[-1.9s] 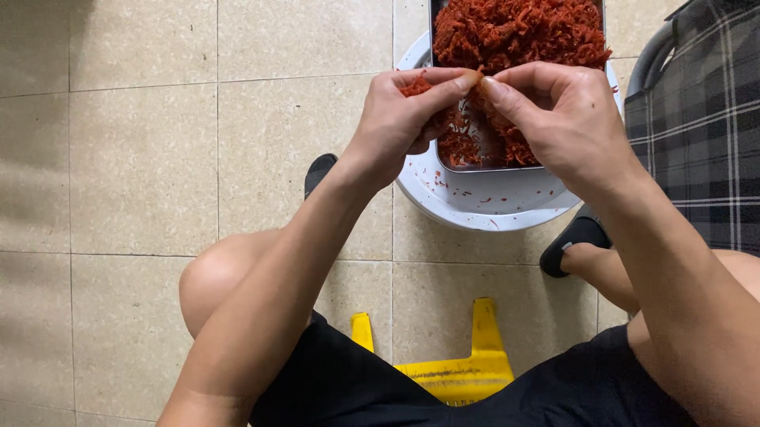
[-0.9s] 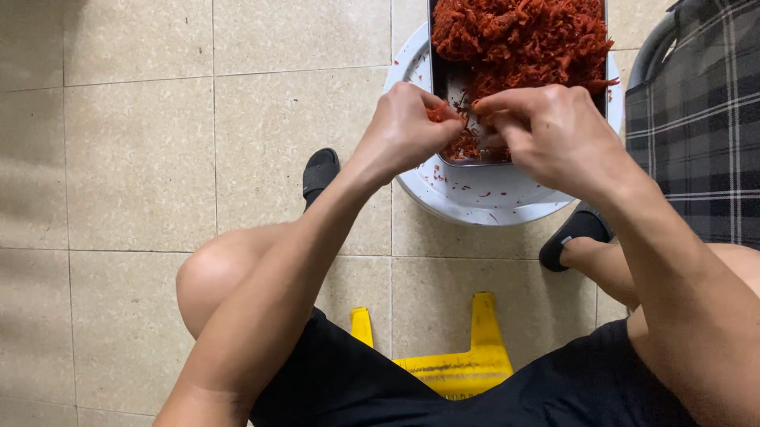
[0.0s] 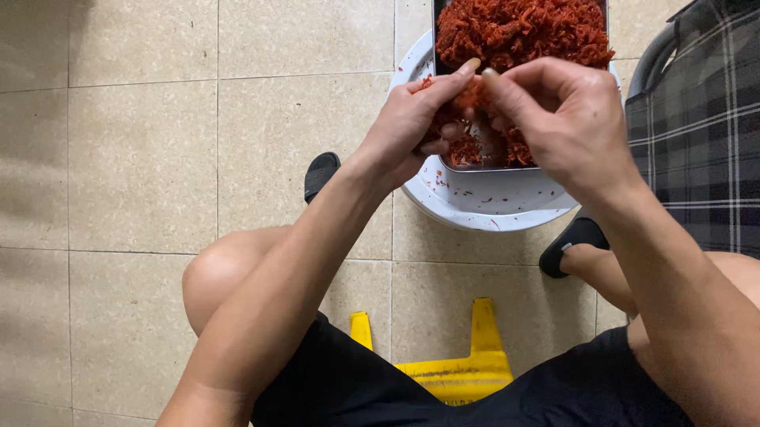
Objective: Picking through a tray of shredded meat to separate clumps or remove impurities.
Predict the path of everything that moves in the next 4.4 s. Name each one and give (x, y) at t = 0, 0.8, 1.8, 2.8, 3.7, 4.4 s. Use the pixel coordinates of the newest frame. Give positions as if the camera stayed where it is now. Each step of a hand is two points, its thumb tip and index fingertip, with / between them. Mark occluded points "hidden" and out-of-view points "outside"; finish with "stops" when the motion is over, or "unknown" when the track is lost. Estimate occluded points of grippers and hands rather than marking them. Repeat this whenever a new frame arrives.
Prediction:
left hand: (466, 71)/(473, 91) (459, 72)/(470, 91) (467, 77)/(484, 70) (467, 91)/(480, 85) (467, 87)/(483, 85) (476, 100)/(486, 101)
right hand: (490, 90)/(488, 92) (500, 94)/(496, 96) (489, 86)/(486, 93) (492, 107)/(492, 99) (521, 67)/(508, 74) (507, 75)/(506, 85)

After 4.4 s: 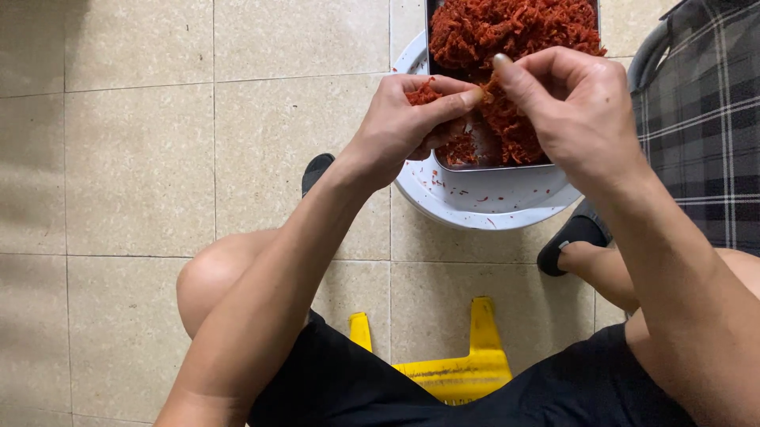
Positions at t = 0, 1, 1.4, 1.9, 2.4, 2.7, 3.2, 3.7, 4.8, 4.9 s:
left hand: (469, 98)/(479, 98) (464, 98)/(474, 100) (464, 99)/(473, 103) (468, 97)/(478, 99) (474, 101)/(477, 94) (465, 93)/(471, 86) (469, 102)/(473, 93) (455, 122)/(452, 119) (471, 84)/(474, 104) (474, 96)/(483, 101)
right hand: (500, 72)/(499, 83) (507, 70)/(497, 79) (501, 76)/(498, 76) (487, 88)/(485, 91) (485, 90)/(485, 94) (503, 79)/(494, 88) (488, 88)/(486, 95) (490, 123)/(484, 111) (493, 83)/(491, 83) (496, 79)/(495, 82)

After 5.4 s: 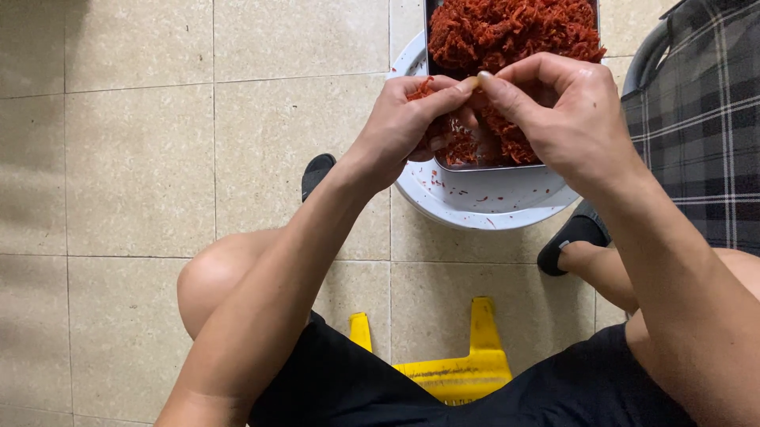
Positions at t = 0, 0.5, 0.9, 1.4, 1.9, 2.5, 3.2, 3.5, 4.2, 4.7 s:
left hand: (463, 87)/(475, 104) (457, 87)/(467, 97) (473, 104)/(477, 92) (465, 100)/(467, 97) (466, 93)/(461, 125) (465, 64)/(478, 101) (466, 85)/(471, 84) (468, 88)/(474, 88) (467, 84)/(475, 83) (466, 84)/(478, 91)
right hand: (489, 83)/(490, 84) (522, 57)/(514, 66) (494, 84)/(491, 85) (500, 86)/(494, 82) (488, 116)/(484, 102) (495, 77)/(491, 86) (497, 77)/(488, 78) (507, 67)/(499, 84) (509, 65)/(501, 87) (524, 53)/(514, 69)

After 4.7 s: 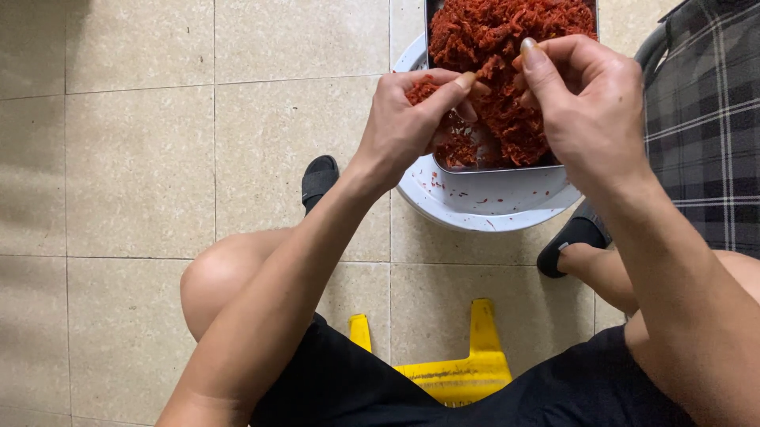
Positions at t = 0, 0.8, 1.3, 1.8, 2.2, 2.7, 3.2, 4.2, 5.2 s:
left hand: (466, 85)/(478, 91) (463, 85)/(473, 87) (471, 90)/(480, 92) (471, 94)/(478, 91) (471, 98)/(479, 90) (473, 91)/(479, 80) (470, 99)/(477, 90) (470, 97)/(474, 88) (460, 81)/(462, 73)
right hand: (524, 54)/(514, 69) (512, 68)/(494, 72) (504, 68)/(496, 78) (513, 64)/(509, 75) (492, 82)/(491, 81) (489, 83)/(482, 87) (487, 81)/(482, 94) (481, 81)/(478, 89) (489, 83)/(484, 72)

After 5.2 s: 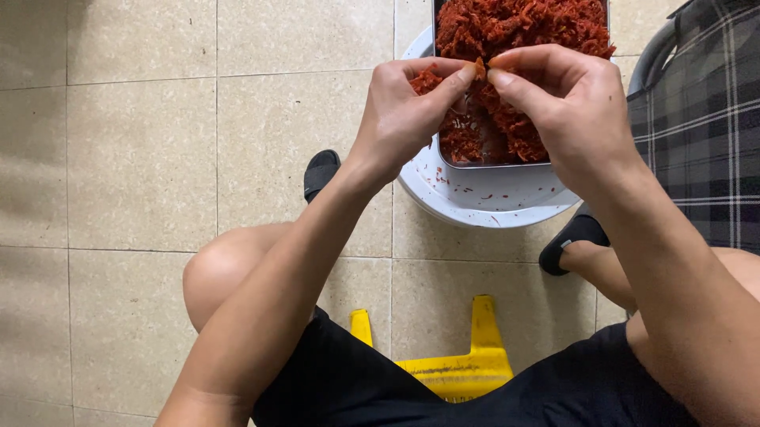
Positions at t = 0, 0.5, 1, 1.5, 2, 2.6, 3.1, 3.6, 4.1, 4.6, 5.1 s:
handful of red shredded meat: (432, 88) (437, 92) (439, 91) (433, 91) (438, 106) (443, 119) (458, 116) (462, 112) (443, 98) stops
left hand: (469, 75)/(471, 66) (478, 91)/(482, 77) (469, 84)/(472, 72) (470, 84)/(477, 76) (462, 108)/(459, 113) (447, 53)/(481, 91) (449, 45)/(494, 93) (449, 44)/(493, 93) (484, 91)/(487, 87) (469, 88)/(478, 82) (477, 92)/(488, 90)
right hand: (499, 76)/(494, 65) (492, 75)/(489, 77) (487, 79)/(486, 84) (499, 73)/(491, 63) (493, 99)/(489, 87) (480, 107)/(479, 90) (484, 79)/(475, 92) (491, 74)/(488, 80) (510, 66)/(504, 73) stops

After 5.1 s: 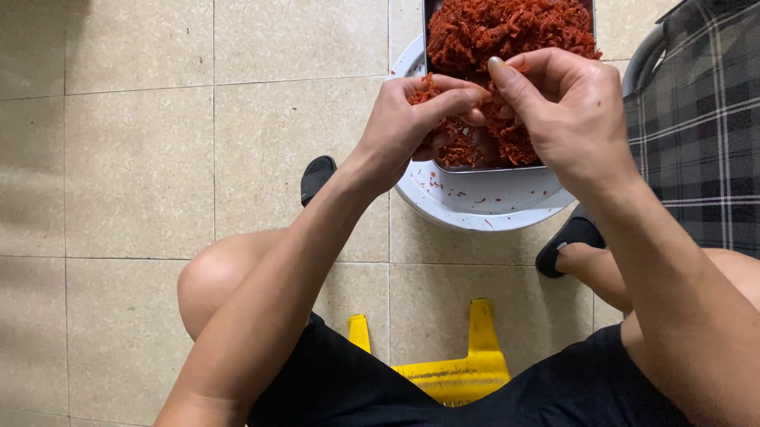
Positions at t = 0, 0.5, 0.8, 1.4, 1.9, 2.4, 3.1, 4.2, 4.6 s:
left hand: (469, 98)/(479, 96) (476, 103)/(481, 93) (467, 99)/(474, 89) (463, 94)/(472, 84) (465, 106)/(468, 105) (465, 116)/(468, 113) (458, 79)/(474, 95) (460, 101)/(468, 106) (465, 106)/(475, 110)
right hand: (496, 74)/(493, 77) (497, 75)/(489, 85) (506, 74)/(494, 76) (510, 74)/(497, 79) (496, 83)/(498, 89) (485, 105)/(478, 97) (480, 101)/(475, 99) (499, 83)/(500, 83) (488, 89)/(494, 94)

